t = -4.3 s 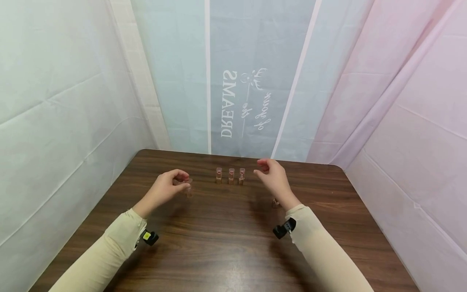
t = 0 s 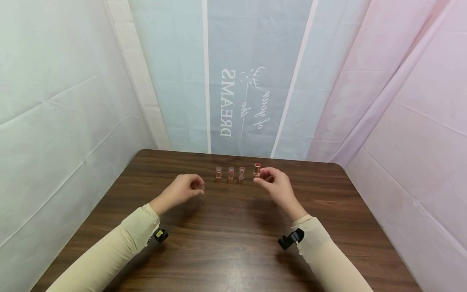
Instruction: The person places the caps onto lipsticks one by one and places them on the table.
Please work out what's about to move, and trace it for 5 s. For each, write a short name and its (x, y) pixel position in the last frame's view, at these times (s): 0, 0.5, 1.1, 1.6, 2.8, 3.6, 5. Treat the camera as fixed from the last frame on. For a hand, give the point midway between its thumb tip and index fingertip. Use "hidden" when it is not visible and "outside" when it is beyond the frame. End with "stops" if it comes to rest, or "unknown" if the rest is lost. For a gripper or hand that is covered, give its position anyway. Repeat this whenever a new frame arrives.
rose gold lipstick: (258, 171) (237, 180) (231, 183) (229, 183) (231, 185) (234, 185) (251, 175)
clear lipstick cap: (201, 190) (209, 184) (222, 172) (230, 171) (231, 177) (234, 178) (252, 168)
left hand: (206, 191) (213, 186) (227, 172) (234, 172) (235, 179) (237, 179) (213, 184)
right hand: (259, 178) (239, 188) (233, 191) (232, 191) (233, 189) (235, 188) (254, 179)

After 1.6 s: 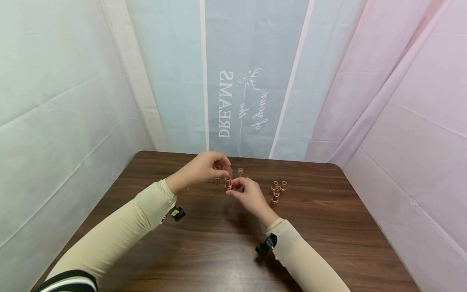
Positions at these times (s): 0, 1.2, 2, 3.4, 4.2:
rose gold lipstick: (228, 184) (229, 186) (232, 186) (249, 176) (249, 177)
clear lipstick cap: (228, 172) (230, 178) (232, 178) (250, 169) (250, 171)
left hand: (232, 173) (233, 179) (236, 179) (211, 185) (207, 185)
right hand: (230, 191) (231, 190) (234, 189) (253, 180) (252, 184)

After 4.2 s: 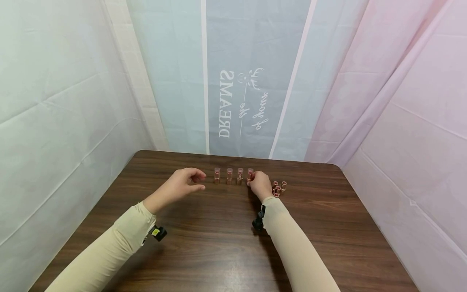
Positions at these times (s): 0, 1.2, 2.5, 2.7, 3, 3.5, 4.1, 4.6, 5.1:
rose gold lipstick: (275, 200) (275, 200) (275, 200) (275, 200) (275, 200) (275, 199) (275, 199) (283, 195) (277, 181)
clear lipstick cap: hidden hidden (177, 182) (176, 182) (173, 181) (175, 178) (176, 176) (177, 174) (186, 176)
left hand: (208, 185) (191, 186) (179, 181) (178, 181) (175, 180) (176, 177) unknown
right hand: (252, 184) (269, 176) (288, 186) (287, 191) (285, 196) (278, 202) (277, 205) (286, 200) (278, 186)

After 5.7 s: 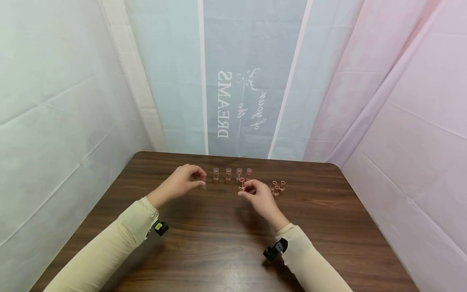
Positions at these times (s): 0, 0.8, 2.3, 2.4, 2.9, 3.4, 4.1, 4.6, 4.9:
rose gold lipstick: (242, 186) (229, 188) (230, 184) (230, 184) (226, 183) (217, 181) (215, 185) stops
clear lipstick cap: (204, 182) (227, 171) (231, 176) (230, 175) (226, 174) (217, 174) (215, 177) stops
left hand: (208, 182) (231, 170) (235, 176) (235, 177) (227, 174) (205, 176) (197, 180) stops
right hand: (244, 192) (231, 195) (232, 188) (231, 188) (226, 188) (218, 186) stops

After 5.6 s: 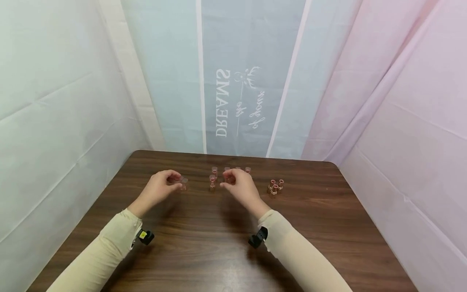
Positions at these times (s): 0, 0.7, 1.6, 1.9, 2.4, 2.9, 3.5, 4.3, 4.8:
rose gold lipstick: (281, 184) (281, 184) (281, 184) (281, 184) (281, 184) (281, 186) (286, 180) (256, 175) (240, 185)
clear lipstick cap: hidden (178, 186) (177, 187) (178, 186) (183, 185) (190, 185) (197, 185) (209, 187) (213, 178)
left hand: (183, 182) (181, 185) (179, 186) (178, 186) (185, 186) (194, 185) (201, 185) (213, 188) (217, 178)
right hand: (225, 181) (247, 193) (272, 189) (285, 180) (289, 185) (283, 190) (289, 185) (257, 183) (241, 193)

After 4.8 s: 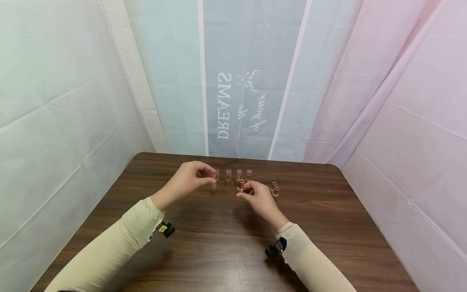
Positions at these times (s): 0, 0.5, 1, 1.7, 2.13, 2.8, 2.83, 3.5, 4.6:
rose gold lipstick: (241, 187) (231, 188) (227, 188) (226, 187) (226, 186) (226, 185) (226, 185) (229, 179) (227, 187)
clear lipstick cap: (215, 179) (222, 172) (227, 175) (227, 178) (227, 178) (226, 177) (226, 177) (230, 173) (227, 180)
left hand: (218, 179) (226, 170) (231, 174) (231, 178) (231, 178) (229, 178) (228, 178) (210, 183) (202, 186)
right hand: (242, 195) (233, 196) (228, 195) (227, 191) (227, 190) (227, 189) (227, 189) (230, 184) (229, 191)

